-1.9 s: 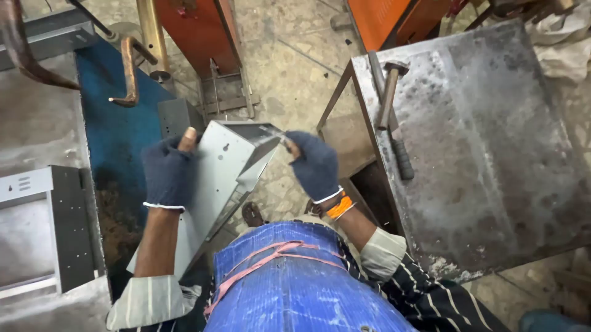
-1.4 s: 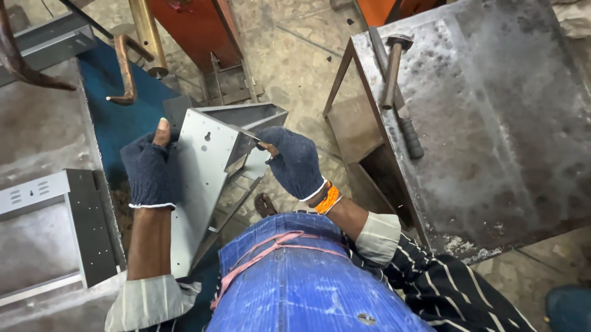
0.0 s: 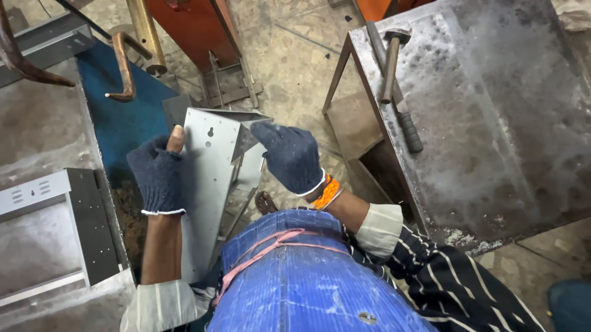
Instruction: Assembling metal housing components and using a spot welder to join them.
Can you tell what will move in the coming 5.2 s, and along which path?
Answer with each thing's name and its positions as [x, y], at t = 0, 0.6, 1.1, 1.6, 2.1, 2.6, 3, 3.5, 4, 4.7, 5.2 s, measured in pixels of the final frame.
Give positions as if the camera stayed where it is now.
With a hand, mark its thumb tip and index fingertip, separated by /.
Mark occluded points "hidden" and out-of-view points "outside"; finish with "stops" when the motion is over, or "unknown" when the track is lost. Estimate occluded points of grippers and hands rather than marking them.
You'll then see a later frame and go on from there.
grey sheet-metal housing frame: [220, 180] [218, 180] [215, 180] [214, 178] [218, 180] [226, 180] [229, 188] [238, 205] [230, 195] [200, 187] [219, 169]
small flat metal strip: hidden [243, 127] [241, 125] [247, 123] hidden hidden hidden [286, 147] [313, 131] [249, 112] [219, 91]
left hand: [181, 128]/[180, 154] [182, 132]/[182, 155] [185, 134]/[183, 151] [179, 129]/[180, 153] [185, 132]/[189, 149] [204, 128]/[210, 145] [236, 134]/[236, 149] [278, 162]/[272, 126] [243, 143]/[239, 144] [161, 131]/[171, 146] [202, 185]/[122, 136]
right hand: [267, 149]/[253, 128] [263, 149]/[250, 129] [251, 137]/[252, 122] [260, 130]/[255, 122] [276, 136]/[254, 119] [287, 151]/[275, 140] [295, 182]/[288, 166] [294, 148]/[297, 144] [325, 142]/[325, 136] [258, 118]/[260, 124] [229, 93]/[234, 99]

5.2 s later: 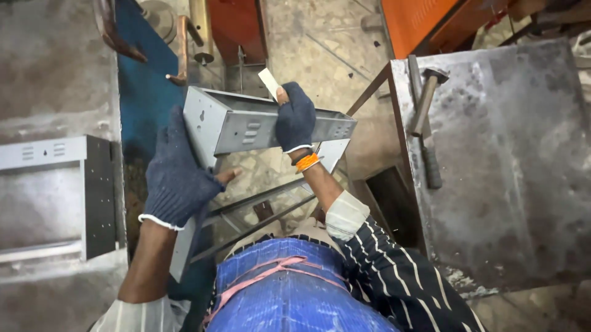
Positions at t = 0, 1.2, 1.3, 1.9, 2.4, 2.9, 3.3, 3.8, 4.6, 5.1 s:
grey sheet-metal housing frame: [254, 161] [262, 180] [261, 180] [258, 182] [256, 183] [256, 183] [256, 181] [252, 180] [267, 157] [339, 177]
small flat metal strip: [270, 83] [252, 132] [251, 131] hidden hidden hidden hidden hidden [335, 102] [458, 111]
left hand: [236, 174]/[172, 106] [254, 196]/[196, 148] [255, 196]/[197, 146] [253, 195]/[193, 150] [253, 190]/[199, 147] [253, 191]/[195, 148] [253, 189]/[195, 145] [251, 192]/[198, 143] [263, 174]/[221, 114] [335, 233]/[390, 123]
right hand: [280, 88]/[281, 95] [270, 140]/[261, 133] [277, 144]/[261, 130] [274, 141]/[246, 119] [274, 138]/[251, 122] [270, 126]/[253, 124] [280, 138]/[251, 115] [278, 129]/[253, 110] [332, 105]/[330, 109] [470, 213]/[446, 220]

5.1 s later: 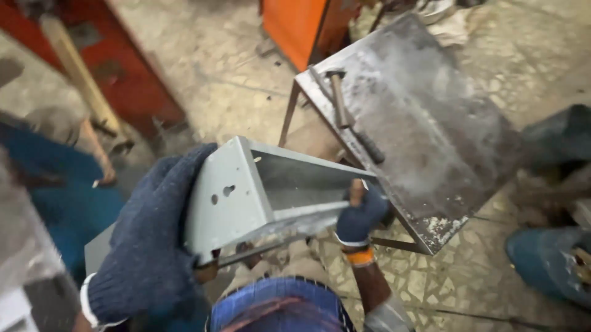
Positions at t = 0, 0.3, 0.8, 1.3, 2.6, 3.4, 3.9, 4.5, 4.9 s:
grey sheet-metal housing frame: [254, 203] [377, 157] [485, 90] [480, 62] [448, 64] stops
grey sheet-metal housing frame: [32, 309] hidden hidden hidden hidden [59, 331] [159, 215] [225, 176] [237, 187]
small flat metal strip: [322, 100] [390, 72] [530, 14] hidden hidden hidden hidden hidden hidden
left hand: [219, 264]/[208, 153] [288, 158]/[278, 64] [355, 106]/[351, 85] [355, 103]/[353, 105] [201, 209]/[203, 200] [146, 265]/[132, 269] [197, 190]/[191, 191] [222, 161]/[224, 162] [232, 165]/[207, 150]
right hand: [358, 178]/[351, 192] [464, 130]/[460, 149] [521, 21]/[527, 26] [468, 41]/[470, 35] [438, 22]/[431, 12] [230, 186]/[232, 185] [200, 169]/[191, 168] [233, 155]/[230, 150] [265, 140]/[271, 140]

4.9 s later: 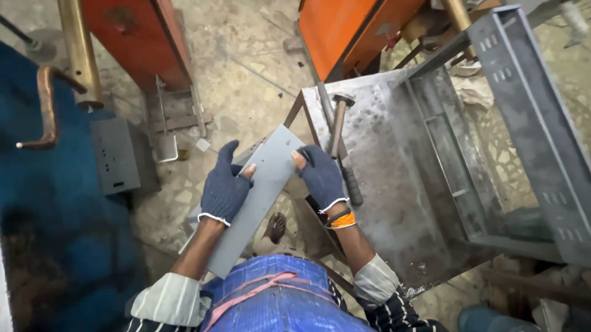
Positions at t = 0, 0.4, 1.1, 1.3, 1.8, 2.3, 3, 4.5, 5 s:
grey sheet-metal housing frame: [251, 196] [256, 194] [263, 188] [257, 195] [251, 198] [255, 206] [257, 204] [281, 196] [283, 177]
wooden-handled hammer: [338, 124] [338, 124] [350, 113] [362, 119] [339, 186] [335, 181] [338, 178] [363, 121] [350, 123]
small flat metal strip: hidden [259, 169] hidden hidden hidden hidden hidden hidden [272, 174]
left hand: [252, 169]/[232, 144] [263, 164]/[259, 164] [266, 177]/[255, 179] [265, 187]/[255, 191] [267, 196]/[256, 197] [268, 194]/[256, 198] [271, 199]/[260, 203] [276, 176]/[263, 187] [265, 151]/[257, 168]
right hand: [293, 156]/[298, 156] [263, 183]/[259, 160] [349, 119]/[355, 119] [363, 124]/[360, 127] [343, 196]/[340, 186] [338, 198]/[332, 179] [345, 187]/[340, 168] [353, 139]/[354, 129] [347, 150]/[334, 136]

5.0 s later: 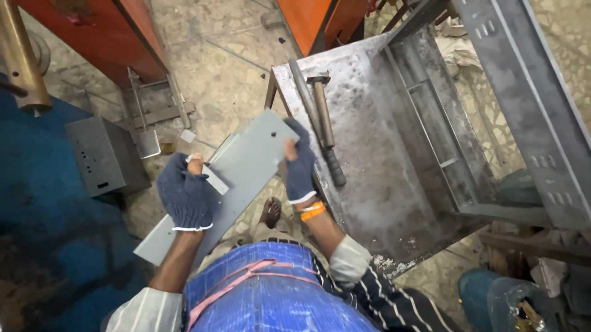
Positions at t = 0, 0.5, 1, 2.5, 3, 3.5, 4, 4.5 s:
grey sheet-metal housing frame: [226, 180] [200, 162] [191, 189] [275, 195] [270, 191] [243, 176] [223, 184] [229, 199]
wooden-handled hammer: [322, 109] [322, 109] [322, 109] [322, 109] [322, 109] [322, 109] [309, 102] [318, 86]
small flat metal strip: [212, 178] [173, 178] hidden hidden hidden hidden hidden hidden
left hand: [199, 154]/[195, 174] [154, 157]/[157, 170] [134, 163]/[116, 145] [244, 122]/[223, 99] [236, 132]/[207, 92] [224, 126]/[223, 135] [246, 143]/[224, 145] [253, 189]/[227, 176]
right hand: [294, 139]/[283, 124] [207, 137]/[205, 120] [187, 170]/[177, 151] [289, 166]/[275, 148] [280, 162]/[267, 142] [248, 148]/[239, 128] [320, 113]/[322, 122] [319, 97]/[319, 100]

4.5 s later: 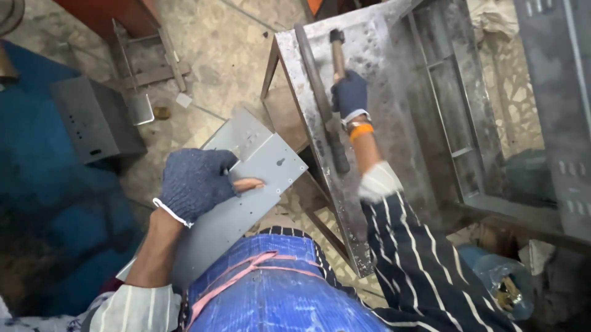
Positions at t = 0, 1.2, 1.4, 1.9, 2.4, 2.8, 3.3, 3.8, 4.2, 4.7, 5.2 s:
grey sheet-metal housing frame: [231, 198] [237, 221] [234, 227] [227, 237] [202, 259] [166, 250] [102, 256] [35, 296] [2, 254] outside outside
wooden-handled hammer: [339, 63] [323, 146] [316, 157] [298, 138] [333, 58] [320, 82] [311, 87] stops
left hand: [259, 190]/[230, 170] [274, 220]/[269, 200] [283, 226]/[265, 197] [283, 233]/[258, 197] [240, 215]/[210, 199] [164, 178]/[150, 177] [56, 196]/[46, 202] outside outside outside outside
right hand: [337, 76]/[336, 79] [336, 159]/[313, 137] [328, 142]/[309, 112] [323, 154]/[299, 130] [334, 70]/[333, 55] [315, 119]/[319, 82] [229, 153]/[224, 138] [52, 294]/[37, 258] outside outside outside

